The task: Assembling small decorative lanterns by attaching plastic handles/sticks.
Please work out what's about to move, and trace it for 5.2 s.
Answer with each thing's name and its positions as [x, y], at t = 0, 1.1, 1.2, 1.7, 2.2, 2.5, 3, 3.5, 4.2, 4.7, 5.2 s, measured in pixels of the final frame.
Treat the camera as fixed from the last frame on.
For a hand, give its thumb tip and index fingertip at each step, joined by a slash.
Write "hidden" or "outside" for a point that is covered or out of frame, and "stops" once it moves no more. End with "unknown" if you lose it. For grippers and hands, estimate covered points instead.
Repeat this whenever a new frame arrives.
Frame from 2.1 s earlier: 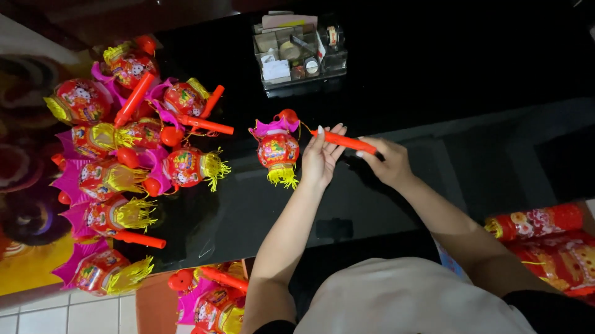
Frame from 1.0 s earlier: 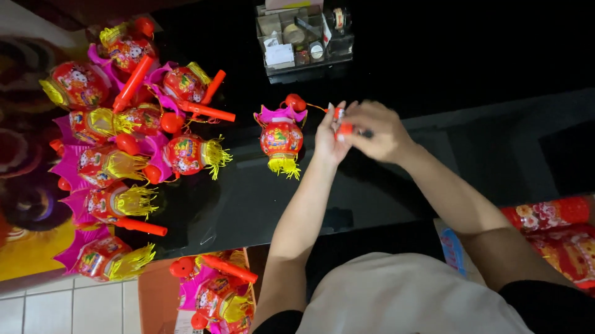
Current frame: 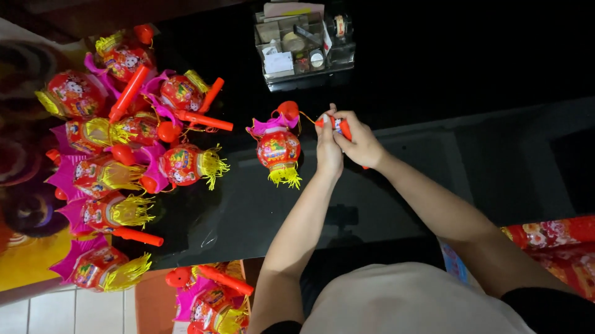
red plastic handle tube: [348, 133] [382, 140] [366, 140] [346, 132] [353, 133] [352, 135] [360, 132] stops
left hand: [327, 117]/[335, 112] [331, 115]/[336, 107] [329, 114]/[335, 108] [321, 113]/[323, 110] [328, 118]/[325, 111] [330, 117]/[326, 111] [335, 117]/[331, 105] stops
right hand: [332, 130]/[333, 116] [375, 140]/[374, 130] [362, 152]/[364, 141] [359, 144]/[355, 143] [362, 143]/[362, 134] [355, 146]/[361, 133] [361, 141]/[364, 133] [365, 140]/[367, 137] [358, 147]/[367, 126] [360, 145]/[368, 129] [366, 139]/[368, 135]

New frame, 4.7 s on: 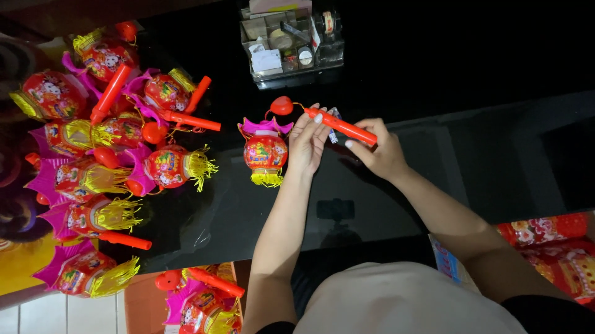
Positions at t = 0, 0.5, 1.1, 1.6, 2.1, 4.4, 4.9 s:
red lantern with pink top and yellow tassel: [265, 152] [265, 152] [265, 152] [265, 152] [265, 152] hidden [212, 314]
red plastic handle tube: [349, 129] [347, 129] [349, 130] [345, 129] [348, 134] hidden [242, 253]
right hand: [350, 144]/[357, 127] [356, 137]/[357, 134] [353, 145]/[360, 127] [361, 136]/[357, 135] [354, 146]/[358, 128] unknown

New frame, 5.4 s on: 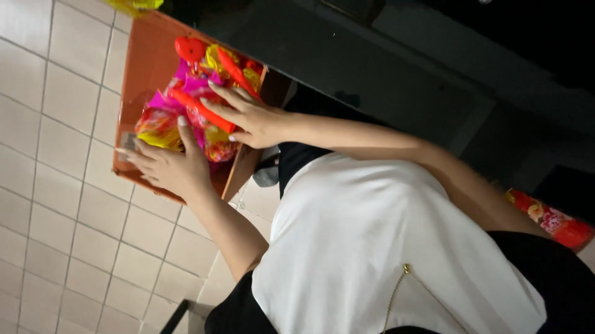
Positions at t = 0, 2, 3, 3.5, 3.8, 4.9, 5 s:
red plastic handle tube: hidden hidden [580, 17] [537, 27] [531, 29] [556, 27] [554, 30]
left hand: [185, 119]/[135, 139] outside outside outside outside outside outside
right hand: [232, 136]/[202, 101] outside [570, 58]/[582, 33] [503, 55]/[504, 30] [538, 35]/[534, 4] [549, 30]/[566, 18] [550, 30]/[565, 20]

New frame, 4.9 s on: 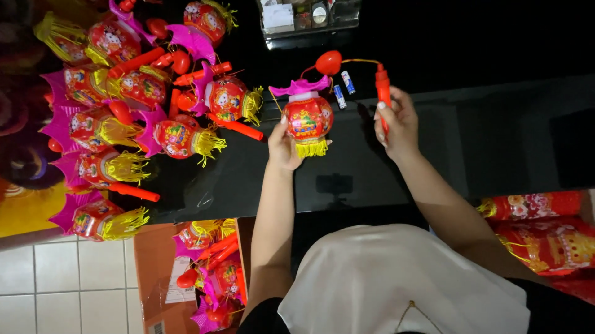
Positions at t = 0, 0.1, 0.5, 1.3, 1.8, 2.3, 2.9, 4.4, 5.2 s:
red lantern with pink top and yellow tassel: [309, 117] [307, 118] [309, 123] [318, 119] [321, 121] [317, 120] [317, 119] [328, 135] [336, 144]
red plastic handle tube: [384, 100] [385, 101] [380, 107] [380, 113] [375, 116] [382, 112] [384, 111] [369, 126] [383, 134]
left hand: [285, 115]/[308, 106] [287, 117]/[308, 108] [305, 132]/[313, 112] [309, 130]/[313, 111] [306, 129]/[310, 108] [303, 128]/[307, 106] [303, 126]/[307, 107] [319, 138]/[325, 129] [316, 149]/[321, 123]
right hand: [381, 104]/[386, 93] [383, 103]/[388, 93] [382, 100]/[373, 93] [383, 103]/[377, 96] [372, 117]/[372, 99] [380, 111]/[378, 97] [381, 108]/[377, 96] [364, 143]/[357, 128] [389, 134]/[371, 131]

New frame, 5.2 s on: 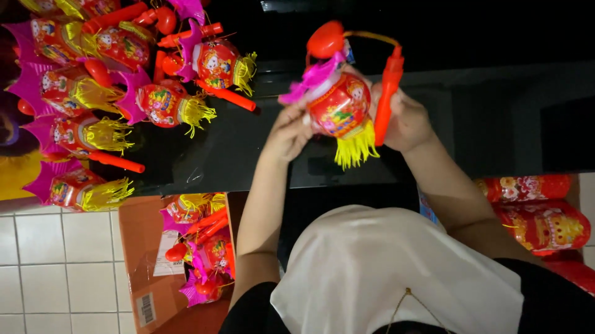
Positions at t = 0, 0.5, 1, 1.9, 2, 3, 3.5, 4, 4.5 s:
red lantern with pink top and yellow tassel: [338, 103] [308, 94] [293, 99] [260, 61] stops
red plastic handle tube: [387, 102] [383, 91] [370, 81] [360, 83] [353, 83] [339, 73] [341, 70] stops
left hand: [312, 120]/[319, 91] [279, 90]/[310, 80] [290, 97]/[276, 86] [341, 58]/[341, 41] [343, 72]/[341, 53] [332, 68]/[333, 52] [323, 60]/[323, 47] stops
right hand: [393, 102]/[373, 99] [393, 73]/[373, 77] [380, 61]/[348, 62] [360, 67]/[350, 77] [352, 73]/[344, 84] [348, 79]/[348, 94] [355, 74]/[359, 86] [359, 69]/[361, 89] [365, 66]/[359, 76]

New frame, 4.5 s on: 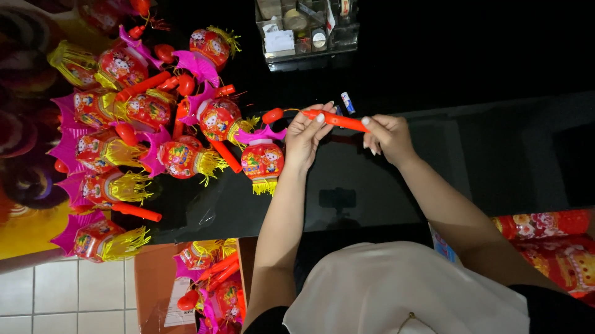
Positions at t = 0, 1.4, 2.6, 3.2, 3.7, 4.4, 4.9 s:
red plastic handle tube: [344, 122] [353, 122] [309, 120] [319, 122] [326, 127] stops
blue and white battery: hidden hidden [339, 117] [341, 126] [349, 106] hidden hidden
left hand: [323, 116]/[322, 105] [325, 115]/[322, 106] [308, 109]/[299, 114] [323, 112]/[313, 112] [334, 125]/[321, 122] stops
right hand: [365, 119]/[360, 128] [357, 130]/[360, 112] [342, 116]/[341, 101] [337, 133]/[338, 117] [351, 109]/[345, 97] [350, 111]/[345, 101] [353, 113]/[354, 101]

